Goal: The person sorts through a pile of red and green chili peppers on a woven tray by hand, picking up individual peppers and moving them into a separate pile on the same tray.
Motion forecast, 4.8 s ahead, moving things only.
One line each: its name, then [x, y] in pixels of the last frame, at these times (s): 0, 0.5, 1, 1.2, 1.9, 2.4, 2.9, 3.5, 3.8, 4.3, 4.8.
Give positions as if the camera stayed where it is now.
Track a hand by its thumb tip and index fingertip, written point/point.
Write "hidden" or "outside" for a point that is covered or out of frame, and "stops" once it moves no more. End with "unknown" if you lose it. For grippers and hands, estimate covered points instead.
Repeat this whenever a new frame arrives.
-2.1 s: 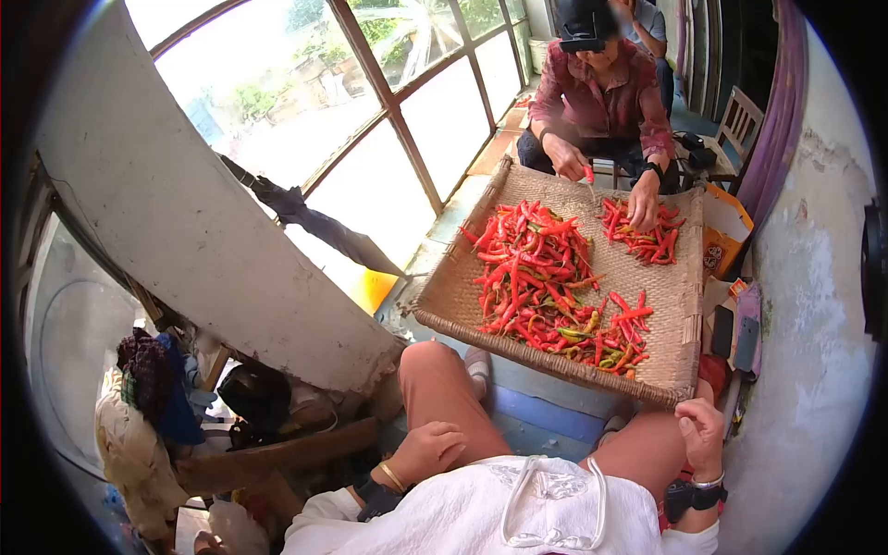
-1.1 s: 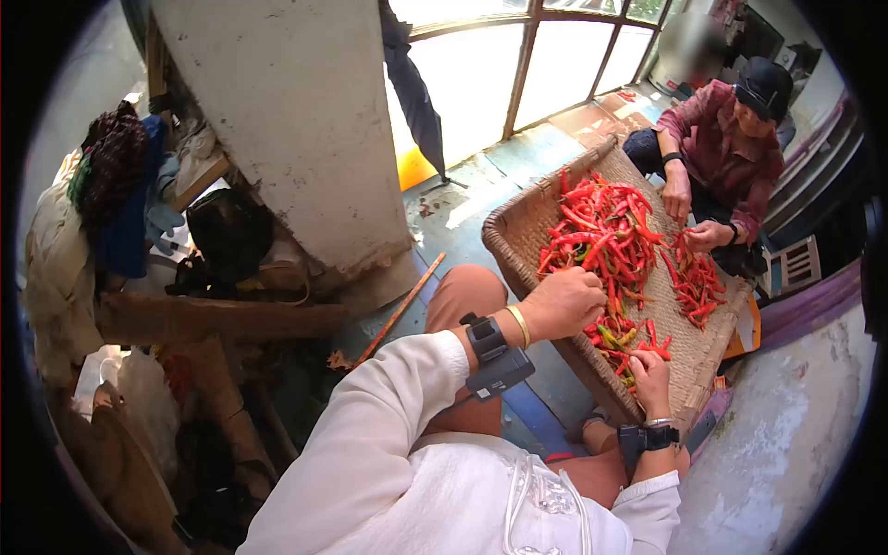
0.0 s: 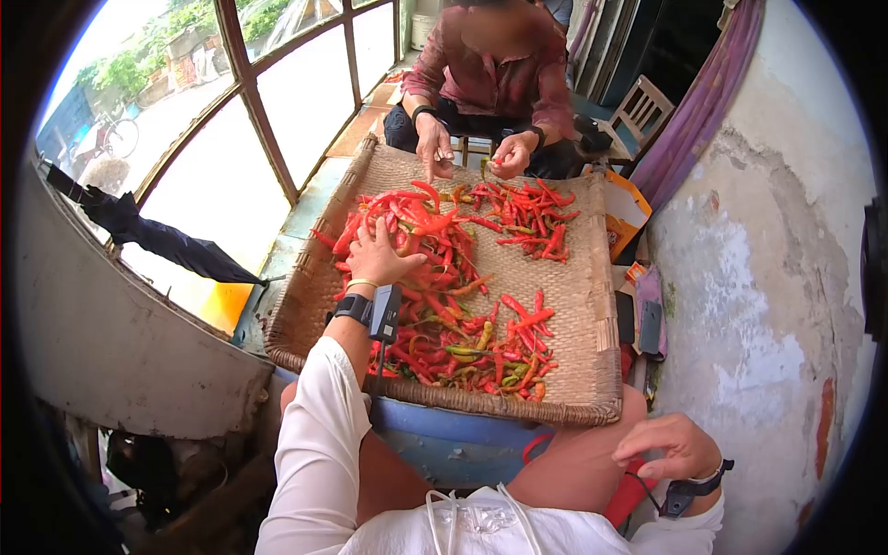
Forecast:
straight orange-red chili pepper: hidden [489, 239] [489, 239] [489, 239] [489, 239] [494, 247] [486, 322] [531, 318] stops
left hand: [421, 262]/[376, 219] [433, 287]/[449, 263] [468, 364]/[488, 354] [474, 386]/[488, 365] [446, 324]/[441, 317] [451, 343]/[444, 334] [459, 330]/[458, 322] [471, 334]/[459, 318] [469, 337]/[464, 329] [462, 226]/[453, 211] unknown
right hand: [638, 474]/[623, 453] [557, 295]/[538, 295] [485, 301]/[483, 295] [481, 311]/[474, 305] [545, 239]/[556, 230] [499, 261]/[497, 258] [514, 310]/[505, 310] [568, 356]/[558, 349] [703, 358]/[693, 350] [647, 407]/[643, 407] [624, 418]/[622, 419]

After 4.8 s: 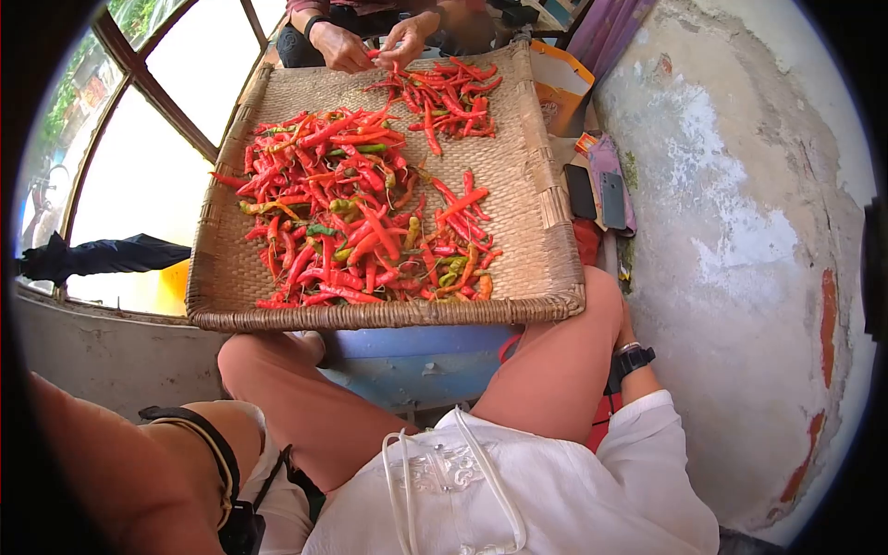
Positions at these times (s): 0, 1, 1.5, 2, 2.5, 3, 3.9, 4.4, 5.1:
long curved red chili pepper: hidden hidden hidden [395, 154] [400, 205] stops
right hand: [598, 305]/[597, 307] [604, 258]/[602, 262] [594, 210]/[598, 207] [575, 203]/[590, 189] [572, 196]/[593, 181] [573, 194]/[594, 183] [569, 202]/[587, 185] [577, 216]/[591, 202] [456, 115]/[436, 100]

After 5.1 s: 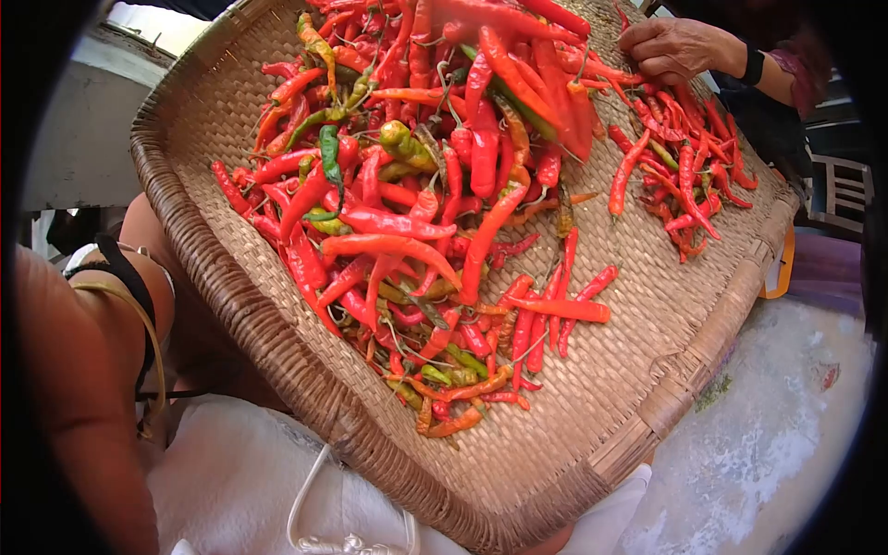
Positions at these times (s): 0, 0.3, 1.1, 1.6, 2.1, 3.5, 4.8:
right hand: [670, 172]/[670, 132] [656, 334]/[687, 330] [654, 357]/[684, 362] [653, 357]/[687, 362] [651, 415]/[680, 412] [419, 465]/[413, 432] [414, 322]/[399, 291]

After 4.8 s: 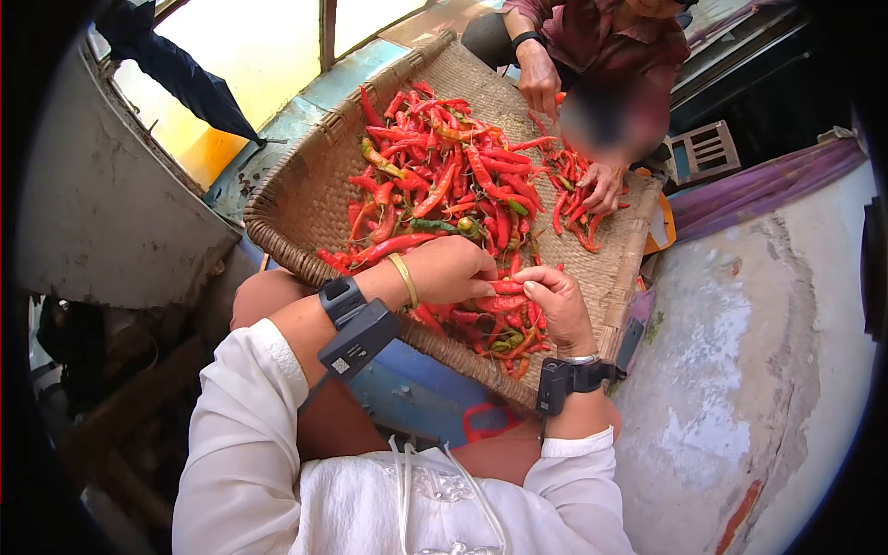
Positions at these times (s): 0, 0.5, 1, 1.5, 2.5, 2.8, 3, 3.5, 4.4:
red chili pepper: [505, 287] [577, 235] hidden hidden hidden hidden hidden hidden hidden
yellow-green chili pepper: hidden [472, 297] [500, 294] [502, 287] stops
left hand: [487, 298]/[486, 282] [460, 274]/[455, 271] [477, 305]/[467, 296] [466, 346]/[459, 337] [502, 271]/[496, 281] [493, 302]/[490, 299] [490, 317]/[485, 313] [498, 294]/[494, 286] [505, 319]/[504, 308]
right hand: [526, 284]/[515, 276] [584, 255]/[585, 241] [500, 300]/[492, 294] [515, 287]/[524, 292] [514, 315]/[513, 309] [497, 334]/[499, 328] [519, 321]/[518, 318] [587, 268]/[582, 265] [541, 280]/[527, 294]

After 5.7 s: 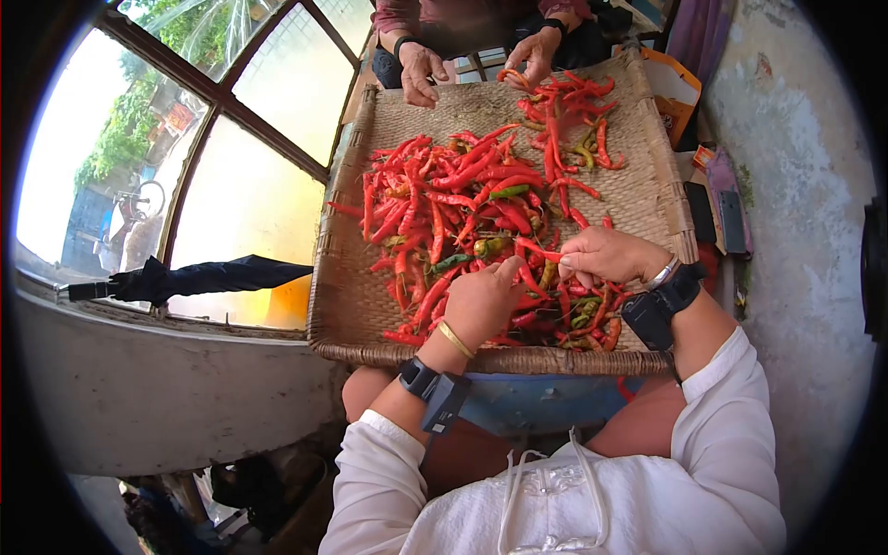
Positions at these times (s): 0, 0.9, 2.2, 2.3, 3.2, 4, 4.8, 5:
left hand: [520, 290]/[517, 263] [542, 307]/[540, 276] [526, 306]/[521, 299] [526, 307]/[523, 298] [521, 289]/[517, 278] [530, 300]/[521, 287] [491, 274]/[488, 243] [506, 268]/[507, 255]
right hand: [564, 266]/[569, 281] [589, 283]/[571, 305] [547, 291]/[556, 277] [551, 293]/[560, 278] [622, 146]/[616, 135] [534, 295]/[531, 288] [540, 268]/[525, 243] [544, 274]/[520, 238]

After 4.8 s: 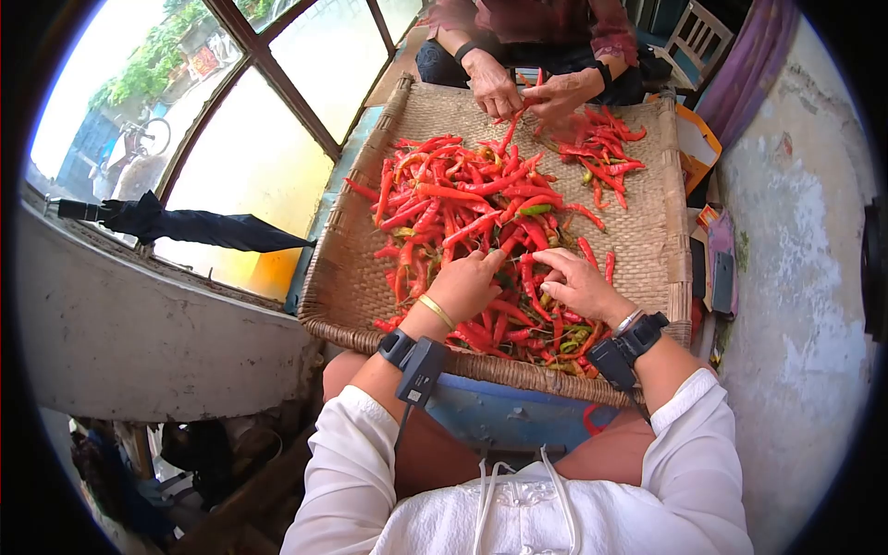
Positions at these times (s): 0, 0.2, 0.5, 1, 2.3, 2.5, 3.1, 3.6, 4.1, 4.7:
wrinkled red chili pepper: hidden hidden [532, 282] [565, 267] hidden hidden hidden hidden hidden hidden
left hand: [497, 285]/[499, 254] [513, 282]/[516, 270] [527, 285]/[536, 264] [539, 296]/[544, 275] [524, 299]/[533, 267] [534, 280]/[542, 255] [503, 302]/[507, 264] [515, 295]/[518, 274] [519, 288]/[523, 275] [513, 301]/[518, 290]
right hand: [545, 288]/[536, 261] [547, 294]/[532, 255] [552, 293]/[549, 282] [599, 242]/[587, 249] [555, 278]/[553, 273] [552, 300]/[546, 296] [549, 305]/[534, 278] [539, 293]/[536, 284] [559, 278]/[550, 276] [568, 303]/[563, 293]

